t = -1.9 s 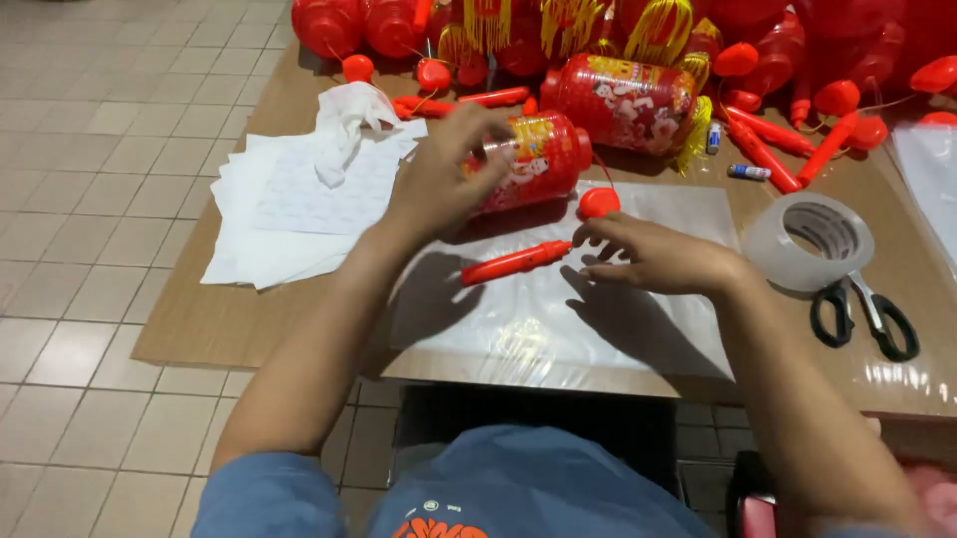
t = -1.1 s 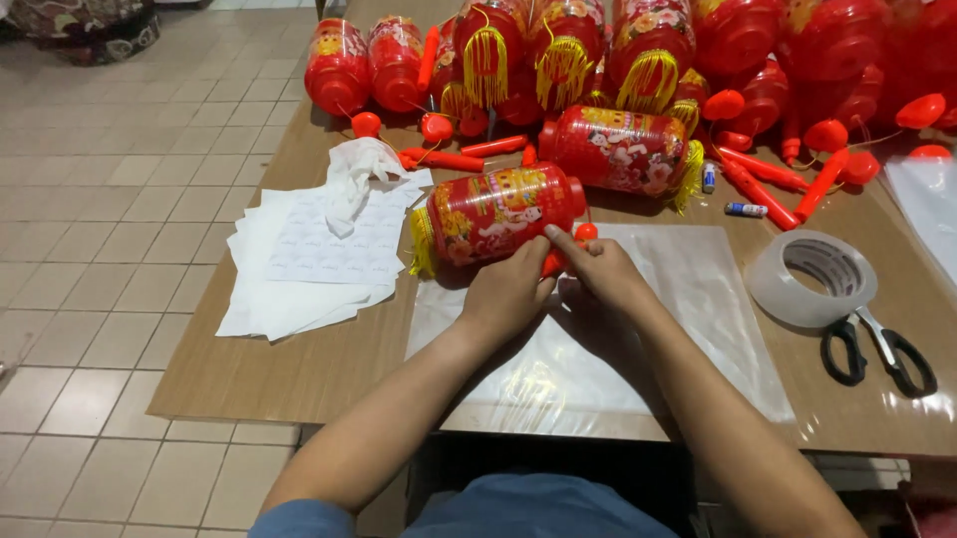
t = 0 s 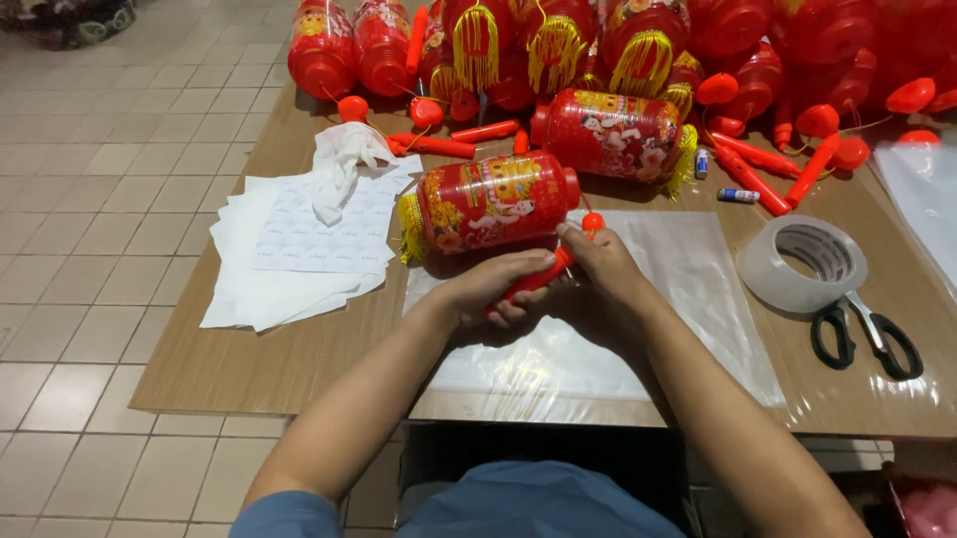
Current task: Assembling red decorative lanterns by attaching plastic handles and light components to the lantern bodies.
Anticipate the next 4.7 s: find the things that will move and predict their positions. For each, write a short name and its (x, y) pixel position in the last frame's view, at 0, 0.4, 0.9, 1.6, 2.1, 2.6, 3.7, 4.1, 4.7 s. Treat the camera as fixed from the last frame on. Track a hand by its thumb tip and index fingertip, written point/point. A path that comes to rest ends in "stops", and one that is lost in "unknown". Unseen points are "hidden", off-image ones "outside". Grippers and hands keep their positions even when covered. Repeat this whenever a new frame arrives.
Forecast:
red plastic handle tube: (531, 281) (557, 258) (555, 253) (555, 257) (535, 284) (553, 254) (535, 256) (528, 249) (536, 242)
red pointed handle cap: (564, 256) (569, 247) (571, 241) (573, 244) (581, 246) (573, 243) (548, 271) hidden hidden
blue and white battery: (737, 194) (737, 194) (737, 194) (737, 194) (737, 194) (737, 194) hidden hidden (593, 176)
left hand: (553, 258)/(565, 270) (571, 268)/(564, 245) (563, 277)/(556, 237) (565, 279)/(559, 235) (553, 249)/(576, 249) (563, 258)/(570, 246) (555, 246)/(565, 228) (546, 245)/(555, 218) (554, 246)/(560, 222)
right hand: (551, 225)/(573, 269) (567, 221)/(590, 268) (571, 213)/(588, 266) (568, 219)/(589, 271) (570, 214)/(583, 262) (572, 212)/(589, 262) (710, 202)/(712, 164) (694, 193)/(700, 173) (592, 175)/(602, 163)

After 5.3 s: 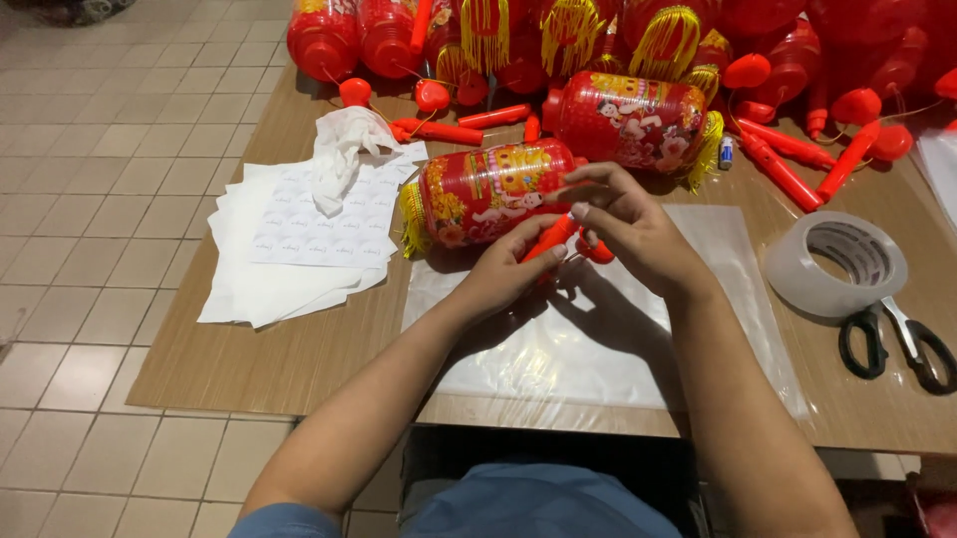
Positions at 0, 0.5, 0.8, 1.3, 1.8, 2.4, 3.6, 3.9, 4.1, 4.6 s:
red plastic handle tube: (546, 244) (545, 258) (561, 270) (560, 268) (556, 263) (555, 266) (524, 214) (546, 227) (552, 235) (553, 249)
red pointed handle cap: hidden hidden hidden hidden hidden hidden (568, 218) (584, 219) (590, 226) (594, 241)
red rounded light piece on wire: (597, 248) (597, 248) (597, 248) (597, 248) (597, 248) (597, 248) (589, 254) (606, 250) (616, 256) (613, 263)
blue and white battery: (725, 151) (725, 151) (728, 151) (732, 150) (613, 195) (589, 227) (536, 199) (562, 214) hidden hidden
left hand: (567, 250)/(574, 218) (568, 253)/(574, 229) (584, 283)/(576, 246) (578, 285)/(565, 246) (577, 280)/(556, 247) (577, 279)/(557, 256) (531, 225)/(533, 179) (550, 239)/(556, 189) (559, 253)/(567, 204) (557, 260)/(566, 230)
right hand: (572, 209)/(565, 173) (742, 143)/(752, 129) (728, 146)/(723, 140) (725, 147)/(743, 158) (611, 205)/(604, 160) (580, 238)/(559, 198) (586, 232)/(578, 210) (586, 236)/(579, 203) (583, 240)/(576, 211) (580, 257)/(574, 228)

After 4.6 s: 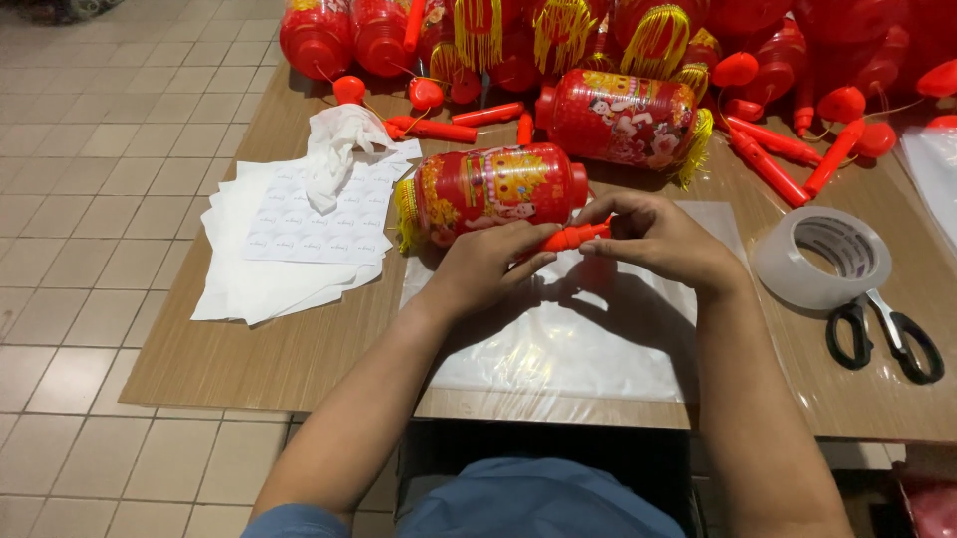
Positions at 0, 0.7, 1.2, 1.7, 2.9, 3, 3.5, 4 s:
red rounded light piece on wire: (608, 255) (604, 264) (601, 268) (592, 267) (600, 265) stops
left hand: (552, 253)/(561, 224) (551, 250)/(566, 230) (551, 254)/(566, 240) (550, 255)/(557, 226) (559, 260)/(545, 231) (542, 241)/(539, 250) (544, 246)/(532, 237) (551, 252)/(532, 234)
right hand: (575, 250)/(569, 221) (573, 254)/(565, 227) (576, 258)/(571, 235) (567, 221)/(571, 249) (572, 240)/(561, 236) (576, 240)/(564, 230) (572, 235)/(559, 223) (578, 227)/(562, 214)

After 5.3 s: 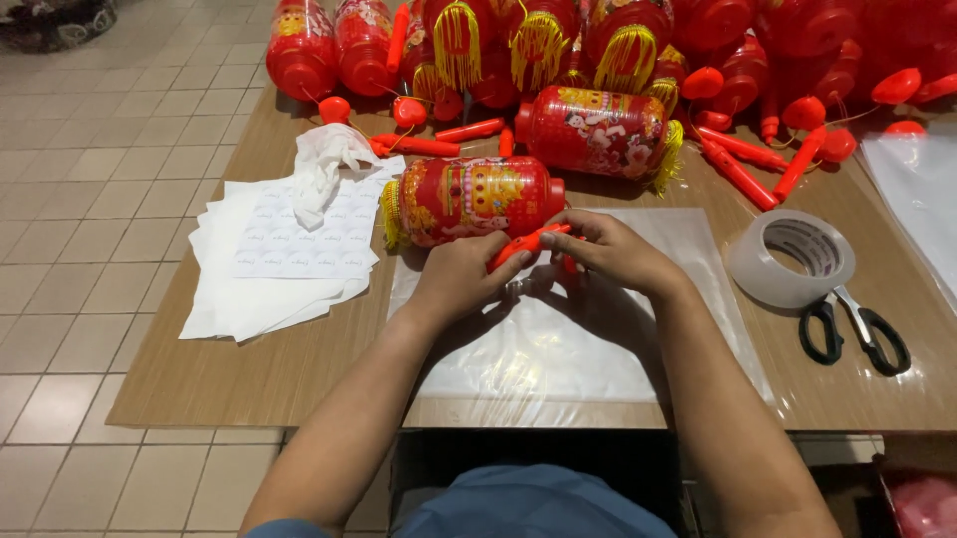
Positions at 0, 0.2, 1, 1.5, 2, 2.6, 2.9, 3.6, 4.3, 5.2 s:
red pointed handle cap: (555, 230) (554, 231) (554, 232) (554, 232) (554, 233) (552, 233) (552, 233) (553, 235) (542, 246) (554, 238)
left hand: (529, 255)/(511, 256) (529, 255)/(513, 258) (529, 257)/(512, 259) (527, 256)/(512, 259) (527, 258)/(510, 258) (526, 258)/(510, 260) (526, 259)/(508, 261) (528, 257)/(516, 242) (527, 264)/(519, 242) (528, 259)/(522, 233)

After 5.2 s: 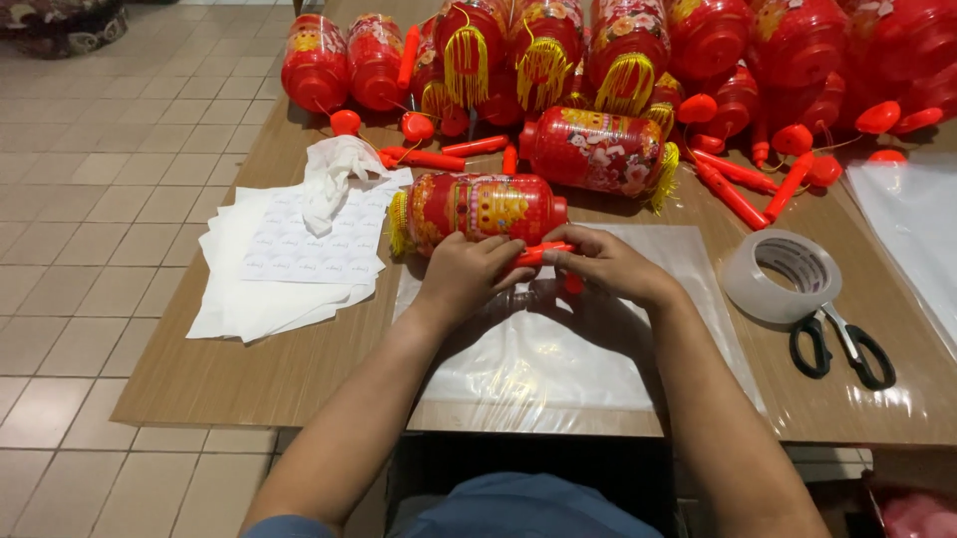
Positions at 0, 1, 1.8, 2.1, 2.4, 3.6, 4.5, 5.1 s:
red plastic handle tube: (522, 259) (518, 262) (514, 254) (511, 250) (528, 259) (532, 288) (548, 265) (556, 263)
red pointed handle cap: (556, 250) (551, 254) (551, 241) (547, 226) (551, 228) (513, 237) (523, 217) (541, 219)
red rounded light piece on wire: (573, 282) (571, 286) (575, 267) (576, 241) (587, 237) (554, 230) (562, 214) (577, 212)
left hand: (530, 270)/(525, 245) (529, 271)/(517, 252) (526, 261)/(516, 246) (523, 249)/(521, 244) (532, 273)/(529, 257) (509, 220)/(523, 222) (472, 200)/(510, 210) (461, 203)/(505, 223)
right hand: (543, 252)/(533, 250) (542, 269)/(526, 252) (586, 224)/(570, 222) (538, 257)/(530, 274) (531, 254)/(529, 261) (520, 273)/(493, 255) (547, 228)/(527, 266) (542, 244)/(528, 244)

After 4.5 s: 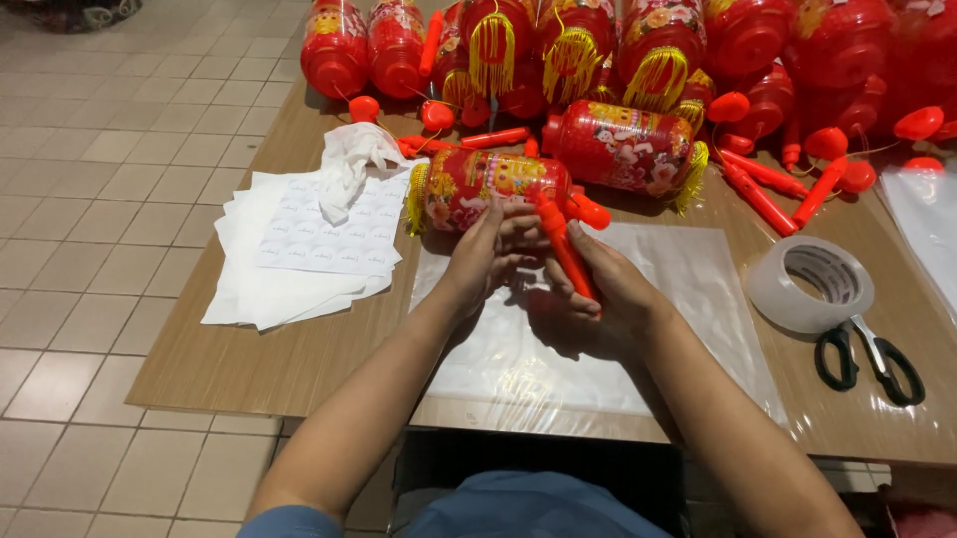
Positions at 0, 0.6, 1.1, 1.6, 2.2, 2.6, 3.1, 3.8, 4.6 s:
red plastic handle tube: (571, 265) (579, 263) (580, 267) (582, 268) (580, 267) (577, 267) (577, 269) (551, 266) (554, 277)
red pointed handle cap: (549, 214) (567, 216) (568, 221) (570, 222) (568, 221) (565, 220) (568, 223) (535, 223) (540, 230)
red rounded light piece on wire: (589, 212) (604, 211) (608, 209) (610, 208) (608, 207) (608, 208) (609, 208) (579, 228) (581, 233)
left hand: (496, 194)/(534, 206) (484, 196)/(526, 218) (478, 196)/(522, 219) (480, 197)/(522, 218) (484, 197)/(525, 221) (488, 197)/(527, 222) (486, 198)/(527, 222) (529, 222)/(540, 208) (538, 226)/(540, 215)
right hand: (573, 227)/(549, 265) (567, 242)/(551, 242) (559, 254)/(557, 243) (558, 254)/(552, 240) (558, 255)/(552, 240) (552, 258)/(550, 244) (553, 258)/(553, 246) (544, 267)/(532, 258) (529, 277)/(524, 268)

